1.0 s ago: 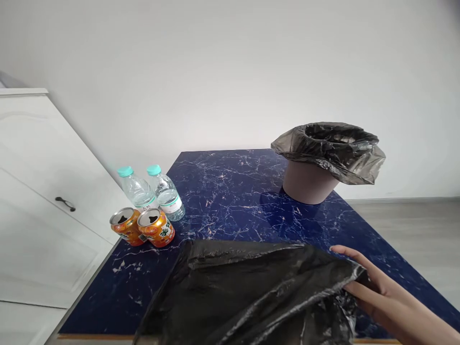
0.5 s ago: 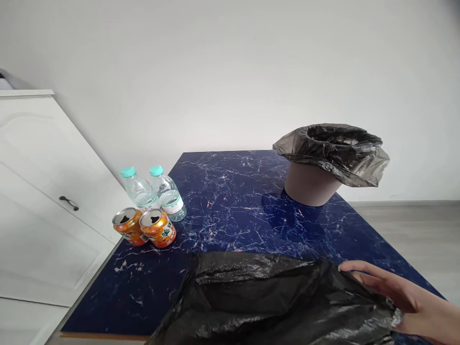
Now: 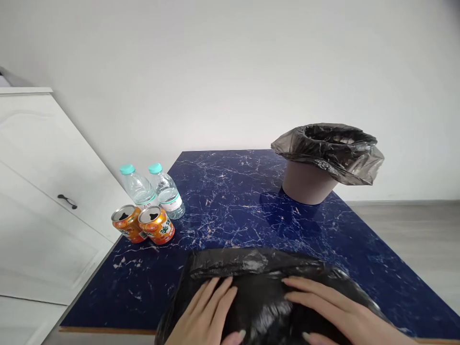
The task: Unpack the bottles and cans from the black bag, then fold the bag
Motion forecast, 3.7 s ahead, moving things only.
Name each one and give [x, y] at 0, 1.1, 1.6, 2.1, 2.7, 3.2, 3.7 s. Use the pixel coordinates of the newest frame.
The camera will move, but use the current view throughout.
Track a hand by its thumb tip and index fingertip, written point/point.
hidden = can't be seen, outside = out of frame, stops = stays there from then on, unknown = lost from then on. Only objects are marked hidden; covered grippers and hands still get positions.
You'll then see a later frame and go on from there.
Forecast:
black plastic bag: [266, 297] [252, 273] [250, 276] [254, 277] [261, 270] [260, 274] [263, 265]
left hand: [236, 332]/[243, 290] [218, 271]/[225, 241] unknown
right hand: [312, 337]/[288, 297] [287, 255]/[278, 227] outside/[297, 290] [333, 290]/[320, 284] [302, 247]/[311, 263] [293, 270]/[283, 244] [276, 265]/[274, 233]

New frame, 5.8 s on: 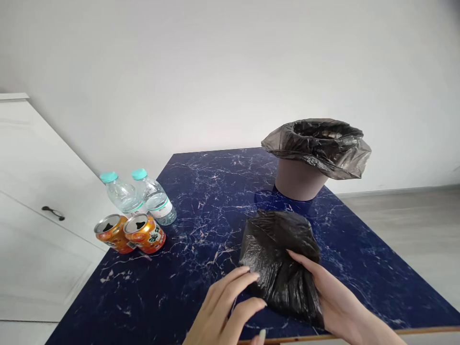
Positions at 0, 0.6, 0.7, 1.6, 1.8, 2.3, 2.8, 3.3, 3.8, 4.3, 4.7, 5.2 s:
black plastic bag: [280, 261] [285, 261] [285, 261] [276, 255] [271, 252] [250, 231] [245, 217] [234, 205] [235, 206] [235, 206] [235, 206] [250, 193]
small trash bin with black liner: [307, 161] [307, 161] [307, 161] [307, 161] [307, 161] [307, 161] [307, 161] [307, 161] [302, 160] [313, 171] [338, 190] [337, 189]
left hand: [240, 319]/[263, 305] [270, 307]/[274, 266] [272, 289]/[276, 253] [274, 257]/[274, 225] [271, 253]/[268, 223] [251, 244]/[249, 219] [254, 256]/[247, 230] [244, 236]/[237, 214] [240, 237]/[239, 225] [239, 237]/[237, 225] [240, 237]/[239, 223] [254, 224]/[252, 211]
right hand: [283, 256]/[270, 256] [352, 270]/[358, 228] [325, 290]/[324, 242] [270, 253]/[274, 225] [266, 248]/[268, 221] [247, 230]/[245, 213] [271, 205]/[265, 193] [272, 214]/[263, 207] [312, 158]/[308, 155] [341, 172]/[334, 173] [387, 212]/[380, 205] [304, 276]/[292, 269]

